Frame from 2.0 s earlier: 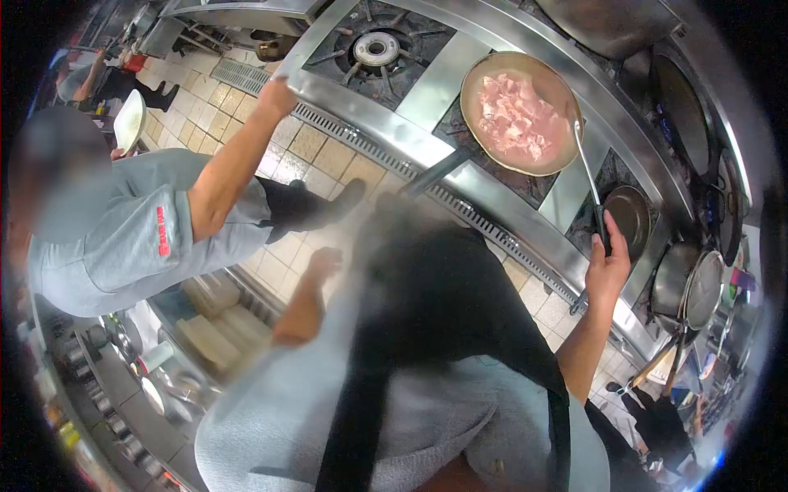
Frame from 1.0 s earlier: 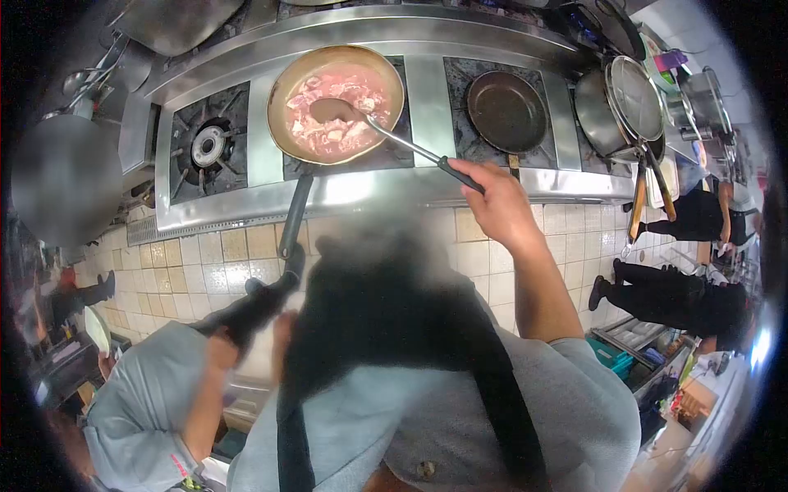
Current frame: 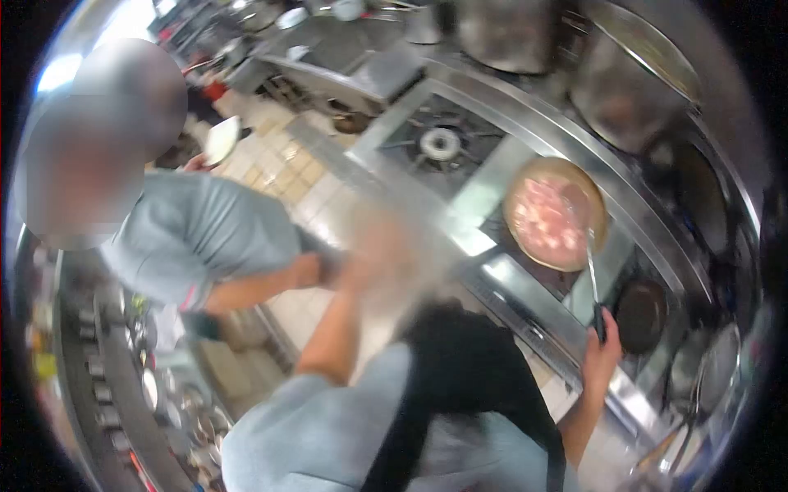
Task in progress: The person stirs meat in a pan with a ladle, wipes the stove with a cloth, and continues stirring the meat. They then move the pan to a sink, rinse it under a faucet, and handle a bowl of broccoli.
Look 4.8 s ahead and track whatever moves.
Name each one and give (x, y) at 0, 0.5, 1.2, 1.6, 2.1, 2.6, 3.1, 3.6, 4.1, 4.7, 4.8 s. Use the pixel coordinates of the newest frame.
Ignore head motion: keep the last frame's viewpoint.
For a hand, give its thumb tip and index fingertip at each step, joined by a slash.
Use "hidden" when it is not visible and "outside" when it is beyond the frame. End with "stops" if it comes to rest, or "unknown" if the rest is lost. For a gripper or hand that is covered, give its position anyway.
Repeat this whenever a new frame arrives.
metal ladle with black handle: (592, 271) (592, 269) (584, 260) (570, 270) (570, 270) (589, 253) (608, 263) (569, 273) (577, 275) (585, 269) (560, 270)
left hand: (399, 247)/(399, 245) (243, 38)/(240, 38) (389, 318)/(394, 319) (377, 306)/(382, 307) (391, 302)/(390, 301) (385, 313)/(386, 313) (393, 307)/(392, 306) (391, 307)/(389, 306) (387, 307)/(392, 305) (379, 299)/(383, 297) (376, 292)/(379, 291)
right hand: (596, 331)/(606, 308) (598, 339)/(609, 319) (587, 321)/(600, 305) (586, 325)/(580, 329) (575, 309)/(561, 304) (582, 296)/(598, 280) (612, 322)/(623, 302) (577, 317)/(573, 307) (590, 339)/(601, 317) (577, 320)/(589, 308) (554, 312)/(561, 302)

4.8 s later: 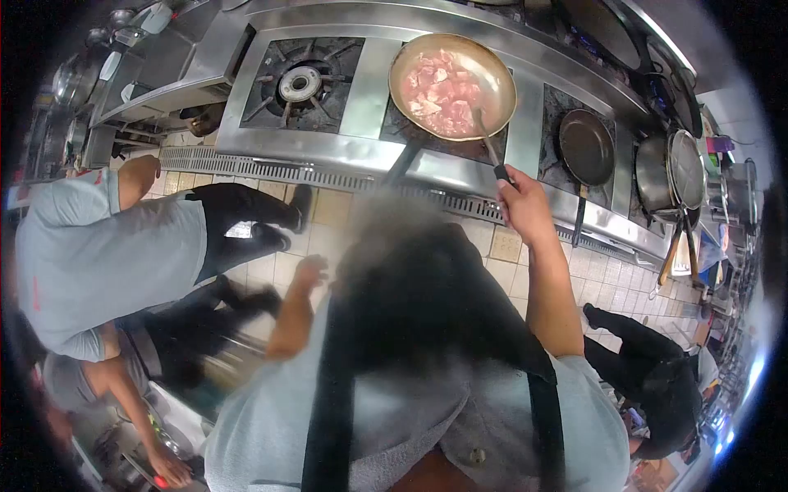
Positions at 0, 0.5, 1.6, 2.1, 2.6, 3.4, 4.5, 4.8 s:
metal ladle with black handle: (486, 139) (488, 144) (485, 149) (486, 145) (471, 142) (478, 137) (479, 145) (480, 131)
left hand: (321, 259)/(323, 255) (305, 261)/(306, 260) (303, 265)/(307, 262) (299, 250)/(303, 247) (299, 273)/(303, 268) (301, 257)/(304, 256) (298, 262)/(302, 260) (300, 255)/(302, 253)
right hand: (504, 182)/(505, 169) (507, 221)/(515, 195) (515, 228)/(519, 198) (509, 216)/(517, 190) (478, 192)/(483, 177) (500, 197)/(508, 171) (513, 222)/(520, 192) (508, 199)/(512, 174)

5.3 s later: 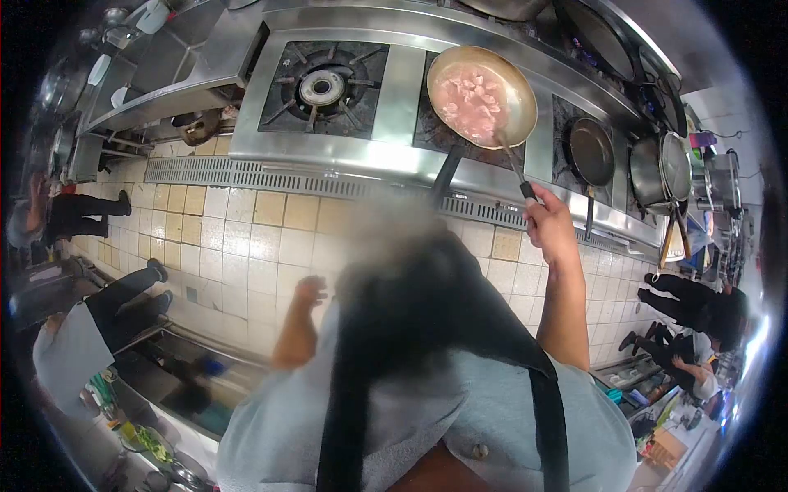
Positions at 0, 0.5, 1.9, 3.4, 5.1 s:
metal ladle with black handle: (511, 156) (524, 160) (518, 134) (507, 140) hidden
left hand: (320, 277)/(321, 275) (321, 264)/(321, 264) (336, 275)/(337, 273) (305, 257)/(305, 250) (238, 379)/(241, 379)
right hand: (531, 201)/(527, 189) (543, 204)/(542, 187) (549, 188)/(547, 168) (530, 210)/(530, 182) (290, 266)/(287, 258)

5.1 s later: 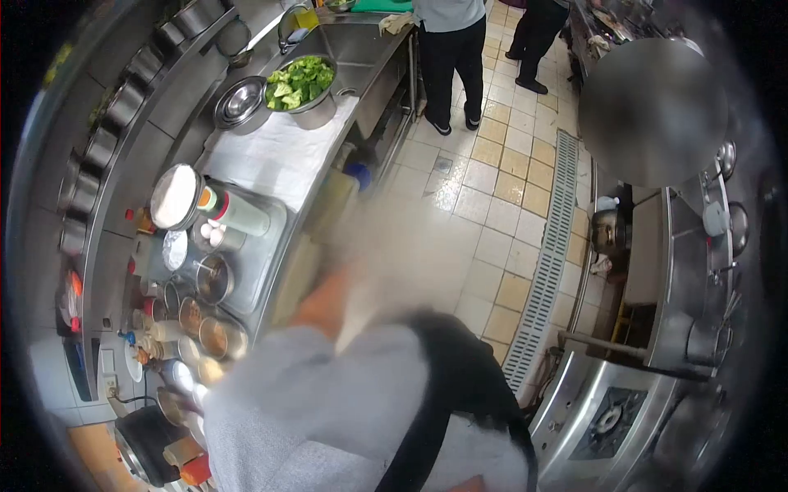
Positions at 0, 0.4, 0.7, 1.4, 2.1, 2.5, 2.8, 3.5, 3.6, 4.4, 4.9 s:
pale yellow cloth: (395, 22) (395, 22) (395, 22) (400, 35) (405, 48) (533, 188) (615, 285) (621, 392) (621, 394) (569, 479) outside
left hand: (379, 267)/(372, 260) (398, 229)/(389, 226) (412, 152)/(409, 148) (393, 36)/(393, 32) (410, 63)/(403, 55) (517, 165)/(519, 164) (607, 273)/(612, 276) (603, 391)/(625, 385) (604, 390)/(624, 383) (549, 460)/(562, 466) outside
right hand: (499, 384)/(503, 376) (529, 340)/(532, 338) (581, 238)/(581, 238) (499, 282)/(495, 290) (472, 294)/(471, 303) (407, 361)/(408, 367) (405, 372)/(403, 375) (370, 393)/(366, 395) (365, 394)/(362, 396) outside outside/(348, 491)

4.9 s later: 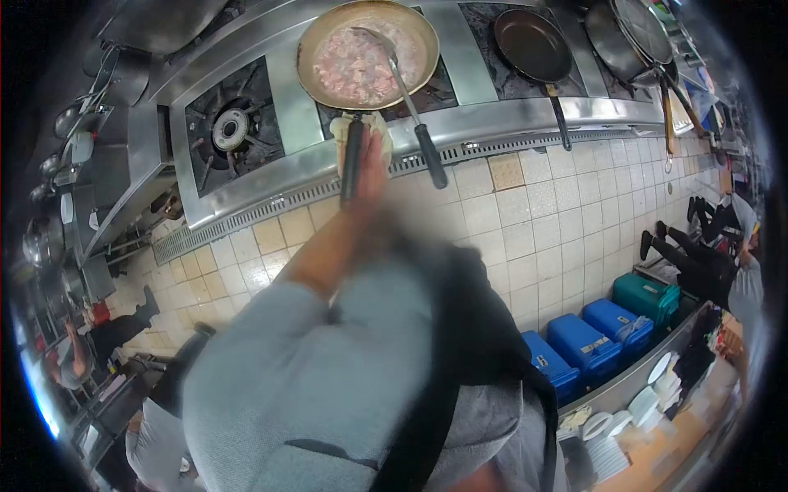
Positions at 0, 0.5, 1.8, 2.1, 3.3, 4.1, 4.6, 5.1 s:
metal ladle with black handle: (405, 96) (405, 96) (405, 96) (405, 96) (441, 101) (449, 80) (392, 96) (419, 94)
pale yellow cloth: (362, 140) (424, 124) (284, 170) (252, 174) (261, 174) stops
left hand: (385, 155)/(377, 128) (446, 138)/(436, 119) (293, 185)/(277, 175) (278, 165)/(243, 163) (378, 310)/(372, 311) (341, 337)/(340, 339) (311, 308)/(308, 304) (335, 291)/(333, 285)
right hand: (506, 335)/(509, 328) (587, 268)/(586, 263) (562, 255)/(560, 245) (523, 219)/(521, 209) (519, 147)/(498, 117) (468, 130)/(470, 103) (437, 156)/(431, 132) (479, 140)/(462, 111)

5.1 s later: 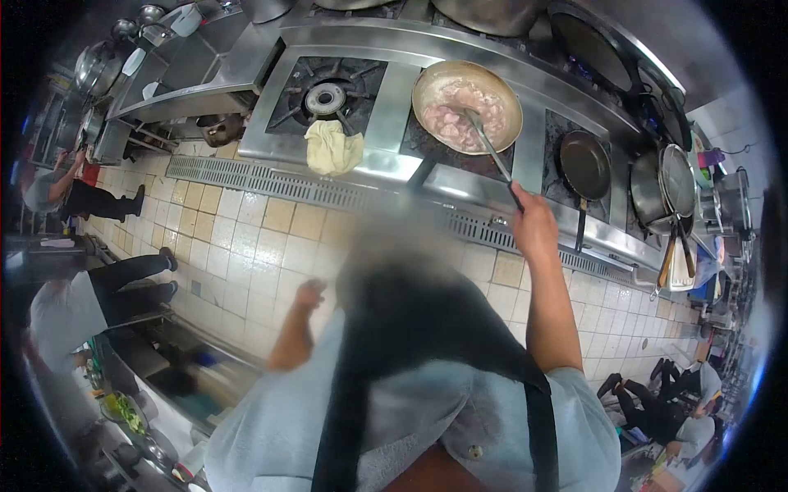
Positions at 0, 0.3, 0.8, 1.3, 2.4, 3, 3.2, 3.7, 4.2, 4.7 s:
metal ladle with black handle: (494, 155) (531, 147) (493, 158) (514, 167) (522, 138) (531, 169) (507, 166) (532, 152) (493, 159) (496, 149)
right hand: (522, 206)/(520, 180) (550, 203)/(554, 181) (517, 189)/(511, 178) (549, 230)/(550, 203) (557, 199)/(555, 172) (577, 228)/(574, 200) (553, 223)/(549, 199) (542, 195)/(547, 180) (521, 189)/(512, 178) (522, 208)/(525, 186)

